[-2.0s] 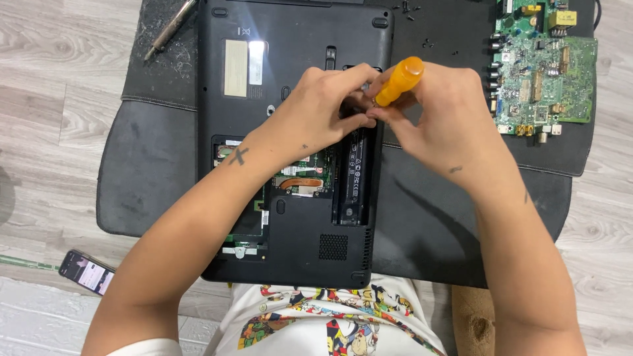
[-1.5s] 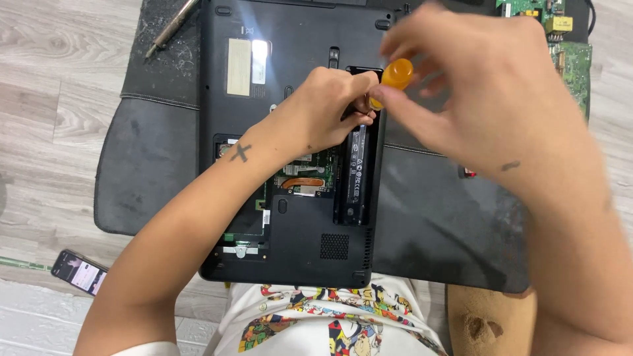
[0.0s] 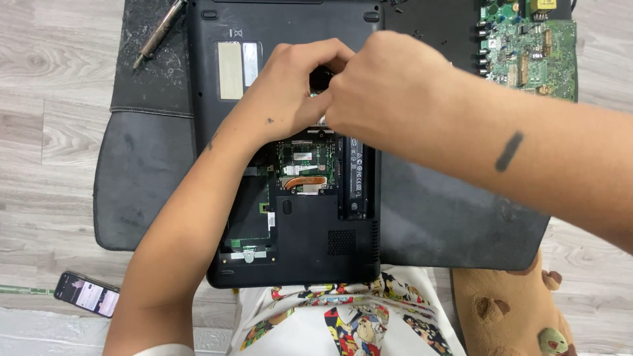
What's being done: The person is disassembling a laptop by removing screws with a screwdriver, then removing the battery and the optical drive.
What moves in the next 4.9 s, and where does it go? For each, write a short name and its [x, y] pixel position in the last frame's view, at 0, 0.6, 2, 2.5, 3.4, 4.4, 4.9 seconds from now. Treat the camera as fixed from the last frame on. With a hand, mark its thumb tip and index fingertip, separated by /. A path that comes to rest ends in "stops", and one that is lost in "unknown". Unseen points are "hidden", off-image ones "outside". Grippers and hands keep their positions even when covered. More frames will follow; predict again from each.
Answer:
yellow-handled screwdriver: hidden hidden [367, 95] [371, 74] [381, 79] [397, 85] [393, 80]
left hand: [344, 93]/[354, 72] [340, 105]/[345, 93] [354, 111]/[364, 95] [368, 116]/[354, 105] [378, 96]/[415, 61] [397, 89]/[425, 61] [394, 87]/[416, 54]
right hand: [375, 105]/[386, 116] [375, 99]/[378, 99] [356, 109]/[353, 75] [357, 106]/[369, 74] [369, 100]/[369, 82] [370, 100]/[380, 97] [367, 95]/[379, 86]

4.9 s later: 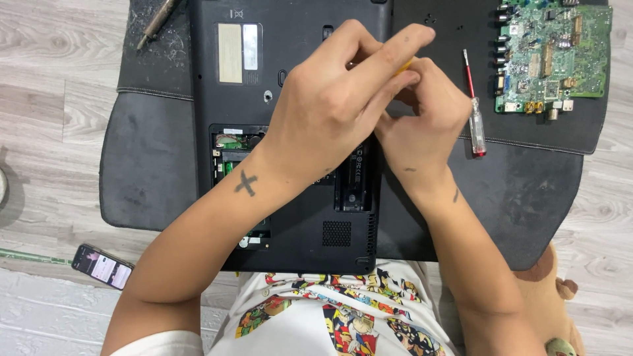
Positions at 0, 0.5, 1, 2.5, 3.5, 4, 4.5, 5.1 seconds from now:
yellow-handled screwdriver: [404, 68] [411, 76] [391, 80] [395, 73] hidden hidden hidden hidden
left hand: [405, 76]/[429, 37] [404, 84]/[445, 48] [382, 94]/[432, 56] [361, 100]/[365, 98] [356, 100]/[354, 102] [352, 93]/[343, 92] [343, 101]/[346, 91] [351, 94]/[339, 95]
right hand: [376, 84]/[389, 74] [386, 76]/[397, 73] [381, 84]/[386, 71] [380, 87]/[402, 77] [384, 103]/[386, 95] [364, 101]/[374, 118] [367, 93]/[379, 102] [374, 100]/[383, 97]

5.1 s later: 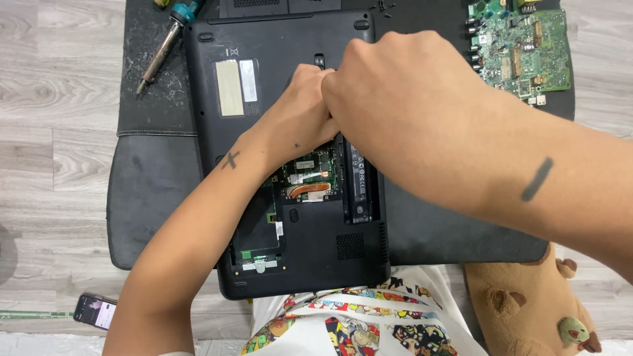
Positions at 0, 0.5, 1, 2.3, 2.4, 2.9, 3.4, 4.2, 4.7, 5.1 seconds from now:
yellow-handled screwdriver: hidden hidden hidden hidden hidden hidden [387, 110] [473, 165] [486, 185] [479, 191]
left hand: [343, 111]/[334, 113] [342, 112]/[334, 113] [358, 117]/[357, 120] [356, 119]/[356, 118] [357, 119]/[355, 119] [357, 119]/[359, 119] [359, 118]/[365, 116] [434, 169]/[441, 153] [429, 189]/[446, 181] [447, 196]/[445, 175]
right hand: [369, 113]/[376, 109] [373, 116]/[373, 111] [393, 100]/[414, 94] [405, 103]/[409, 104] [407, 101]/[410, 102] [401, 91]/[411, 99] [438, 95]/[431, 95] [486, 176]/[486, 160] [480, 190]/[494, 169] [474, 207]/[476, 172]

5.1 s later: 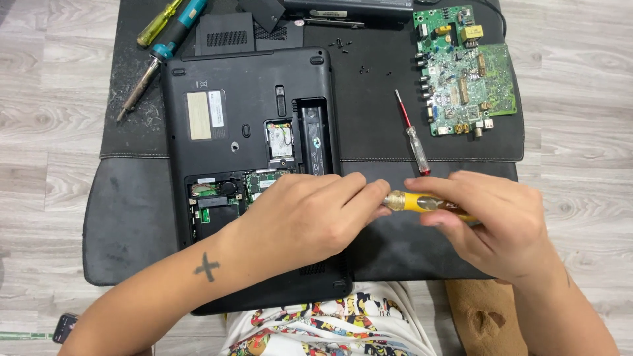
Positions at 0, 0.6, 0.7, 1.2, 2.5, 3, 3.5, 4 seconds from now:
yellow-handled screwdriver: [413, 203] [412, 205] [409, 203] [405, 211] [324, 110] [319, 120] [327, 109] [315, 119]
left hand: [382, 207]/[378, 187] [395, 206]/[380, 182] [393, 206]/[375, 193] [380, 221]/[373, 197] [312, 134]/[318, 113] [311, 142]/[312, 134] [317, 138]/[313, 131] [304, 139]/[317, 109]
right hand: [414, 219]/[415, 187] [435, 188]/[415, 199] [434, 186]/[416, 197] [401, 226]/[416, 193] [311, 112]/[311, 88] [309, 126]/[295, 102] [302, 116]/[301, 82] [321, 126]/[292, 94]

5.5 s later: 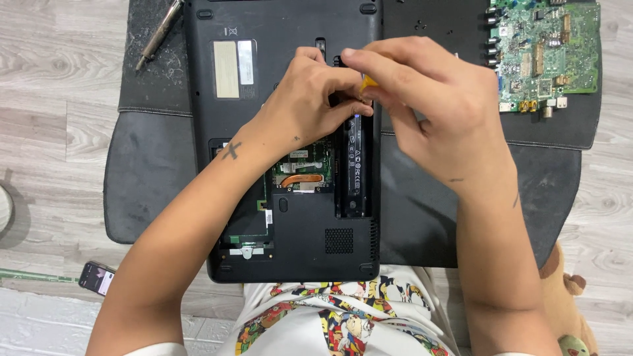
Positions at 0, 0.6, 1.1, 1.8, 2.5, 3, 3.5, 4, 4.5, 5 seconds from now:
yellow-handled screwdriver: [369, 84] [375, 81] [372, 82] [380, 74] [377, 77] [374, 74] [376, 70] [379, 74] [368, 84] [388, 128]
left hand: [366, 109]/[358, 109] [365, 108]/[373, 100] [363, 107]/[376, 99] [363, 110]/[370, 97] [362, 108]/[362, 101] [359, 108]/[364, 100] [361, 109]/[365, 101] [363, 111]/[368, 103] [362, 113]/[361, 104] [347, 123]/[354, 109]
right hand: [372, 91]/[349, 58] [346, 85]/[357, 56] [363, 88]/[345, 74] [348, 86]/[350, 44] [349, 78]/[358, 47] [355, 83]/[346, 44] [362, 85]/[348, 28] [355, 84]/[355, 33] [349, 95]/[339, 45] [380, 142]/[377, 98]

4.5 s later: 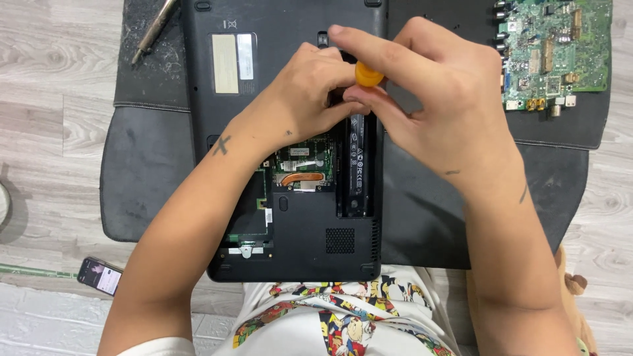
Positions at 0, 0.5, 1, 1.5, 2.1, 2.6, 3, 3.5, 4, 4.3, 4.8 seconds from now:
yellow-handled screwdriver: [368, 76] [388, 123] [372, 210] [372, 211] [354, 228] [420, 199] [426, 161] [407, 176] [383, 186] [386, 191] [465, 177]
left hand: [362, 107]/[360, 97] [346, 117]/[354, 103] [309, 218]/[314, 204] [311, 221]/[315, 206] [304, 214]/[313, 190] [268, 186]/[269, 168] [314, 213]/[318, 186] [319, 204]/[312, 189] [320, 200]/[312, 191] [295, 184]/[294, 170] [387, 180]/[355, 168]
right hand: [348, 88]/[338, 35] [380, 137]/[377, 91] [352, 223]/[370, 198] [349, 225]/[368, 200] [349, 232]/[341, 212] [418, 216]/[445, 177] [422, 175]/[414, 143] [382, 172]/[390, 143] [374, 178]/[387, 140] [372, 180]/[383, 142] [456, 186]/[453, 127]

